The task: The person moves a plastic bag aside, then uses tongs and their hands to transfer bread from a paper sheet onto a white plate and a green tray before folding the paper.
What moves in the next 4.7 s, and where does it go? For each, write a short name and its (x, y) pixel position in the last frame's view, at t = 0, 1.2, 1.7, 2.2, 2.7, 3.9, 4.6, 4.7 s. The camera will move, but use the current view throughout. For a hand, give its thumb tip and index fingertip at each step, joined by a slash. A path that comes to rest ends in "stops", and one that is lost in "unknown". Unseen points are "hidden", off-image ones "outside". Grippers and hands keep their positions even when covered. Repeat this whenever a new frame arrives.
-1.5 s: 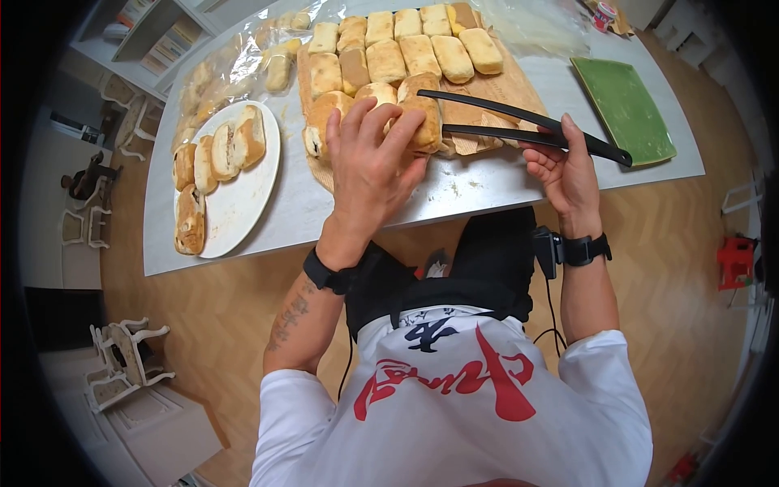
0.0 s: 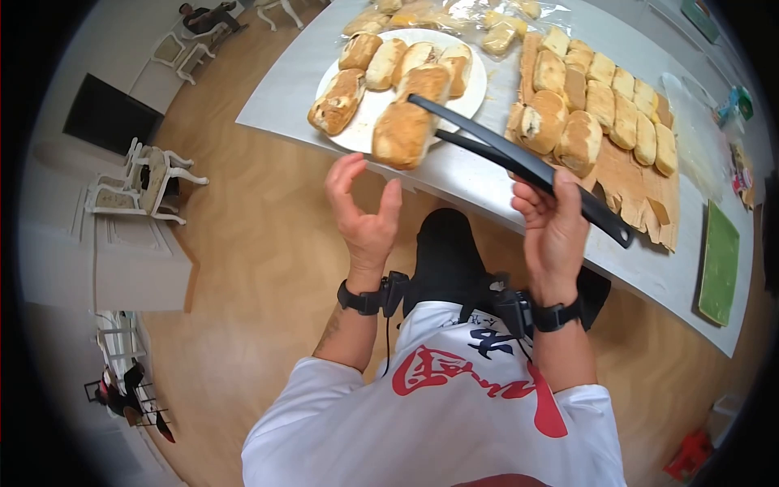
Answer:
black tongs: (523, 164) (499, 153) (468, 155) (466, 154) (472, 159) (644, 247) (640, 228) (640, 226)
long browned bread roll: (403, 133) (367, 115) (362, 114) (360, 113) (363, 109) stops
left hand: (395, 182)/(364, 163) (367, 148)/(340, 133) (361, 145)/(330, 131) (355, 141)/(325, 125) (353, 138)/(325, 125) (452, 167)/(452, 161) (516, 174)/(524, 158) (535, 171)/(544, 154)
right hand: (565, 172)/(545, 167) (520, 155)/(507, 153) (477, 153)/(473, 149) (474, 152)/(471, 146) (471, 156)/(470, 148) (674, 265)/(653, 256) (664, 246)/(646, 236) (660, 243)/(646, 234)

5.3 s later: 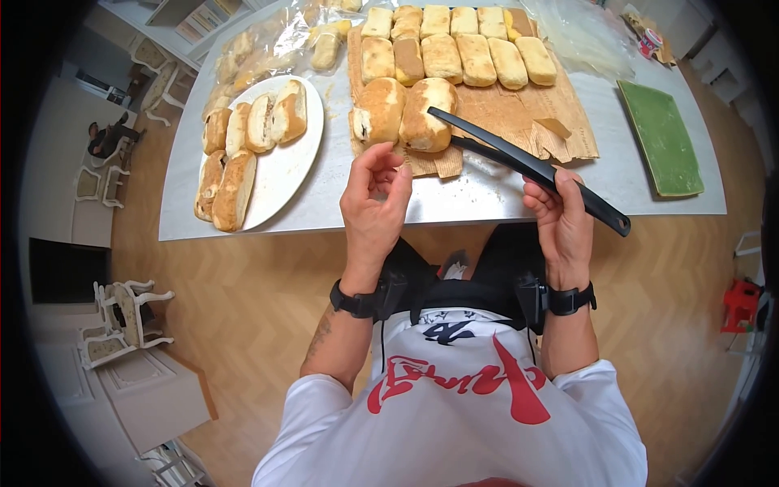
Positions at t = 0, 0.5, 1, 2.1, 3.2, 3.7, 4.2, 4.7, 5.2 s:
black tongs: (531, 163) (536, 167) (471, 174) (346, 197) (354, 197) (373, 192) (482, 148) (515, 150) (509, 152)
brown and cream patched bread roll: (428, 114) (434, 107) (350, 135) (254, 192) (243, 189) (242, 184) (245, 174) stops
left hand: (408, 172)/(389, 146) (426, 178)/(390, 137) (347, 209)/(296, 188) (270, 222)/(243, 208) (264, 209)/(236, 192) (263, 203)/(238, 184) (294, 196)/(270, 172) (386, 157)/(364, 114) (389, 129)/(358, 93)
right hand: (563, 172)/(551, 168) (577, 184)/(564, 176) (524, 184)/(508, 175) (364, 189)/(361, 189) (365, 191)/(366, 186) (384, 187)/(386, 179) (531, 155)/(515, 147) (548, 150)/(535, 150) (540, 152)/(527, 151)

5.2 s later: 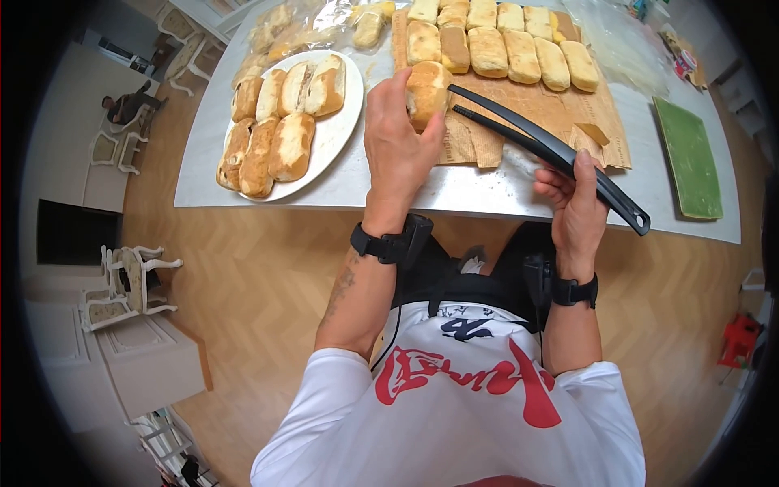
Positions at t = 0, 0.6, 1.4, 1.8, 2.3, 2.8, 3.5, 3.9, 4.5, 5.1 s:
black tongs: (551, 150) (531, 139) (499, 135) (433, 153) (442, 156) (440, 161) (494, 132) (568, 132) (554, 143) (549, 143)
plump golden bread roll: (427, 95) (422, 93) (387, 94) (324, 133) (324, 136) (320, 137) (324, 127) (322, 131) stops
left hand: (435, 112)/(408, 70) (424, 108)/(393, 69) (390, 134)/(363, 89) (332, 168)/(300, 126) (329, 166)/(301, 125) (325, 167)/(306, 123) (340, 153)/(338, 115) (353, 133)/(367, 121) (345, 133)/(361, 118) (344, 131)/(360, 105)
right hand: (582, 153)/(568, 151) (563, 142)/(545, 140) (546, 147)/(524, 141) (464, 150)/(451, 151) (468, 151)/(459, 154) (457, 156)/(449, 154) (533, 144)/(516, 135) (611, 156)/(588, 138) (595, 160)/(575, 152) (591, 161)/(572, 149)

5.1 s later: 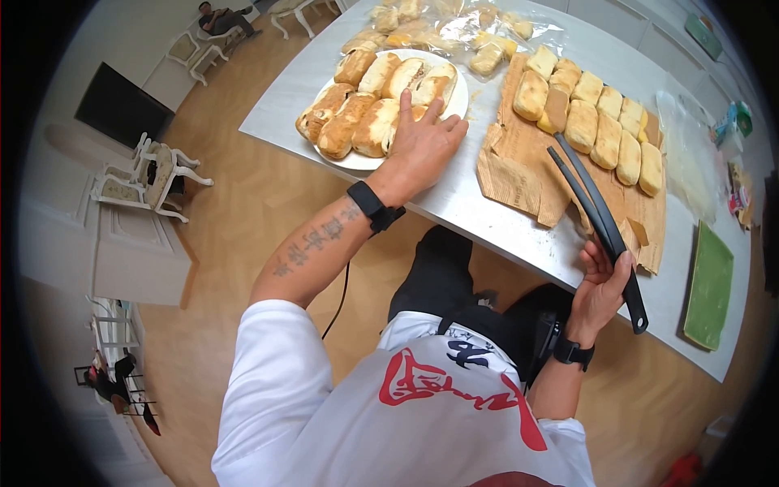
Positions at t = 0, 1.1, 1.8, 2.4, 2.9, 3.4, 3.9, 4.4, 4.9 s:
plump golden bread roll: (414, 124) (397, 129) stops
left hand: (439, 139)/(461, 123) (323, 158)/(325, 163) (315, 144)/(330, 156) (315, 144)/(324, 156) (320, 140)/(288, 123) (318, 140)/(290, 122) (322, 139)/(295, 124) (381, 160)/(345, 121) (368, 147)/(319, 117)

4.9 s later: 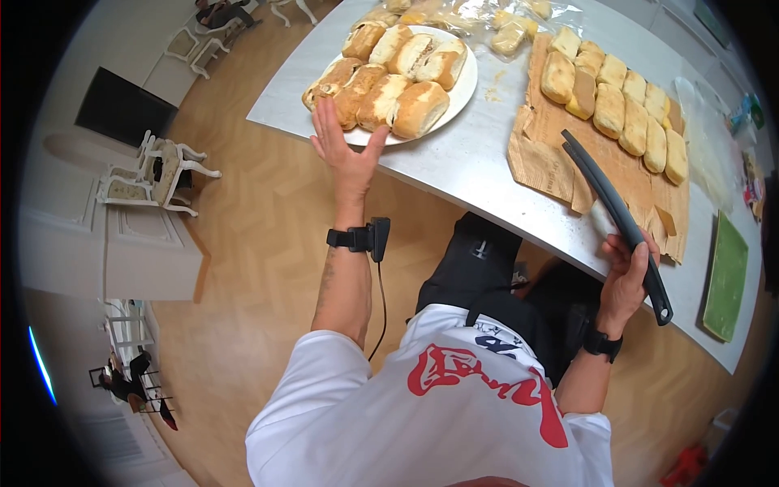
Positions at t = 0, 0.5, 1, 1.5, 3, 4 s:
black tongs: (623, 219) (623, 217) (622, 217) (622, 219) (705, 270) (703, 249)
left hand: (388, 129)/(333, 99) (350, 114)/(310, 104) unknown
right hand: (644, 245)/(637, 228) (644, 243)/(637, 228) (643, 244)/(636, 227) (642, 242)/(636, 227) (716, 290)/(708, 281) (712, 266)/(706, 258)

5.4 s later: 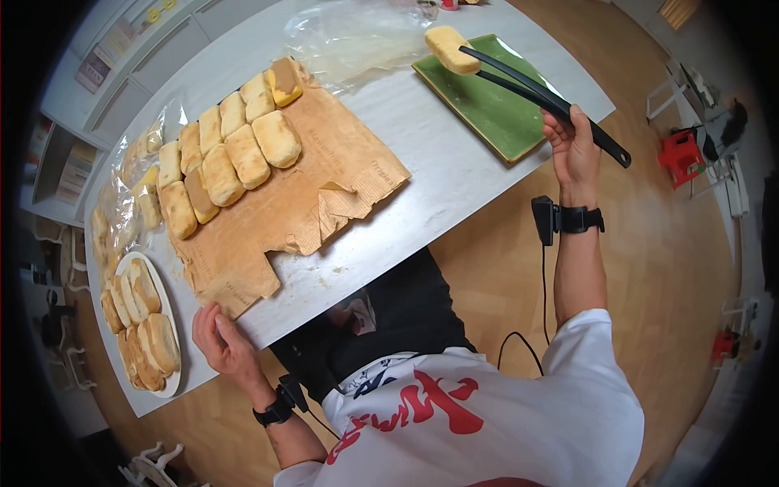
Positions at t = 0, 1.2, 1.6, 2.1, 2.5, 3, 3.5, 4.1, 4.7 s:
black tongs: (548, 100) (539, 98) (555, 90) (554, 70) (558, 65) (545, 64) (564, 95) (546, 92) (563, 100)
small pale bread piece: (452, 50) (448, 69) stops
right hand: (574, 108)/(562, 103) (564, 101)/(551, 101) (578, 84)/(560, 94) (577, 47)/(563, 69) (570, 53)/(562, 61) (558, 52)/(550, 60) (583, 92)/(571, 98) (566, 90)/(556, 94) (588, 97)/(574, 97)

